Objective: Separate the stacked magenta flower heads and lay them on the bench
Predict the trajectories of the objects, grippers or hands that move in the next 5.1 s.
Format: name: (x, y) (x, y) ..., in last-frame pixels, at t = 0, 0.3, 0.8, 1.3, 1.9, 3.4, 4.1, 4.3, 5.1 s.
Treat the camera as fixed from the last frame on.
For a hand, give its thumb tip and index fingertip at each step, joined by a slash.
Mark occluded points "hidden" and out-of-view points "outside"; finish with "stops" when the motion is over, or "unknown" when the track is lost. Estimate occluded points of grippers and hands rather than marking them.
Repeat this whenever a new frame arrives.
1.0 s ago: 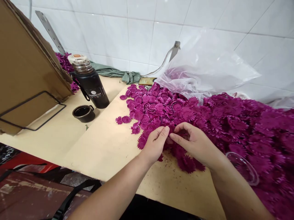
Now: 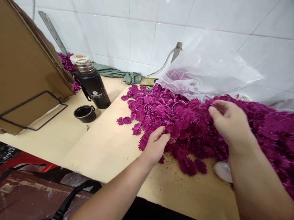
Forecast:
stack of magenta flower heads: (172, 131) (175, 132) (179, 133) (177, 135) (188, 151) (199, 156) (190, 154) (191, 161) (193, 153)
magenta flower head: hidden hidden hidden hidden hidden hidden (180, 137) (166, 115) hidden
left hand: (171, 135)/(172, 137) (175, 134)/(172, 141) (178, 138)/(177, 129) (177, 135)/(178, 135) (163, 121)/(161, 120) (169, 125)/(176, 120) (176, 124)/(175, 128) (165, 113)/(164, 110) (189, 145)/(190, 149)
right hand: (207, 106)/(207, 103) (171, 135)/(168, 133) (180, 131)/(185, 140) (176, 130)/(179, 143) (183, 151)/(178, 148) (193, 152)/(186, 151) (186, 156)/(181, 159) (188, 159)/(184, 160) (192, 157)/(185, 155)

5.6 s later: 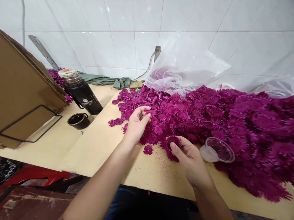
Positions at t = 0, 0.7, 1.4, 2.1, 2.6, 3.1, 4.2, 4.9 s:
stack of magenta flower heads: (173, 144) (167, 138) (171, 144) (165, 140) (173, 148) (167, 144) (168, 146) (171, 145)
magenta flower head: hidden hidden hidden (162, 128) (146, 119) hidden hidden hidden
left hand: (150, 114)/(149, 108) (172, 139)/(176, 136) (146, 113)/(146, 105) (160, 126)/(159, 130) (148, 121)/(152, 113) (171, 147)/(173, 144) (156, 120)/(155, 122) (175, 149)/(174, 141)
right hand: (168, 142)/(166, 142) (170, 132)/(170, 145) (168, 143)/(168, 151) (163, 142)/(162, 148) (167, 145)/(166, 148) (171, 139)/(171, 152) (163, 149)/(161, 153) (173, 143)/(172, 155)

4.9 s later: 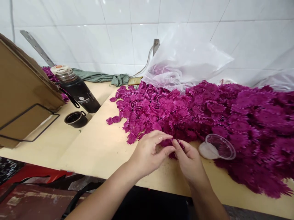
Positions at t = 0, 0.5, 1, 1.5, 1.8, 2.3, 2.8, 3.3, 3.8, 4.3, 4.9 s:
stack of magenta flower heads: (169, 143) (171, 143) (153, 168) (170, 145) (168, 143) (167, 144) (164, 144) (157, 171) (169, 145) (166, 144) (166, 157)
magenta flower head: hidden hidden hidden hidden hidden hidden (160, 132) (132, 111) hidden hidden hidden
left hand: (173, 146)/(173, 139) (164, 138)/(167, 140) (134, 113)/(137, 115) (157, 136)/(164, 136) (164, 143)/(168, 143) (167, 146)/(171, 141) (158, 134)/(159, 135) (135, 110)/(136, 112) (166, 146)/(170, 141) (161, 141)/(162, 145) (131, 112)/(132, 112)
right hand: (171, 141)/(171, 152) (164, 144)/(165, 149) (154, 166)/(150, 170) (168, 144)/(165, 146) (167, 144)/(165, 143) (167, 140)/(166, 148) (158, 146)/(162, 154) (158, 168)/(158, 177) (168, 144)/(170, 149) (166, 144)/(166, 154) (167, 157)/(163, 163)

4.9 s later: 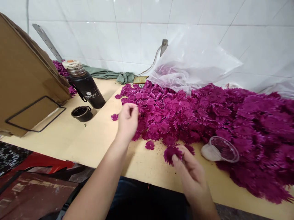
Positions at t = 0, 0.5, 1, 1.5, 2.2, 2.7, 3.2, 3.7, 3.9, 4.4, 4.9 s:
stack of magenta flower heads: (172, 155) (174, 141) (174, 144) (172, 153) (177, 144) (176, 145) (174, 152) (175, 144) (176, 141) (176, 144) (166, 154)
left hand: (138, 109)/(140, 110) (173, 143)/(174, 137) (175, 143)/(171, 145) (154, 117)/(152, 121) (173, 142)/(178, 138) (172, 144)/(175, 147) (150, 118)/(153, 117) (179, 146)/(179, 143) (173, 143)/(175, 135) (176, 148)/(176, 148) (145, 118)/(145, 118)
right hand: (173, 155)/(169, 160) (175, 142)/(173, 142) (175, 142)/(172, 151) (170, 158)/(173, 170) (177, 146)/(173, 147) (171, 148)/(169, 151) (173, 156)/(166, 157) (176, 146)/(174, 144) (177, 143)/(176, 147) (177, 144)/(177, 154) (165, 159)/(160, 157)

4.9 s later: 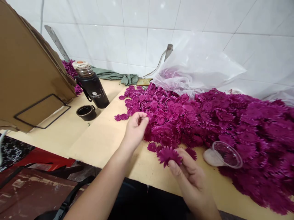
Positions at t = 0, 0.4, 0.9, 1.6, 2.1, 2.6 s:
stack of magenta flower heads: (169, 156) (179, 146) (175, 144) (172, 144) hidden hidden
left hand: (149, 119)/(149, 120) (168, 138)/(171, 134) (172, 145)/(176, 143) (164, 134)/(164, 140) (165, 130)/(166, 134) (172, 136)/(168, 139)
right hand: (168, 161)/(163, 158) (179, 144)/(178, 144) (177, 143)/(178, 149) (171, 150)/(175, 159) (189, 129)/(195, 119) (171, 140)/(170, 134)

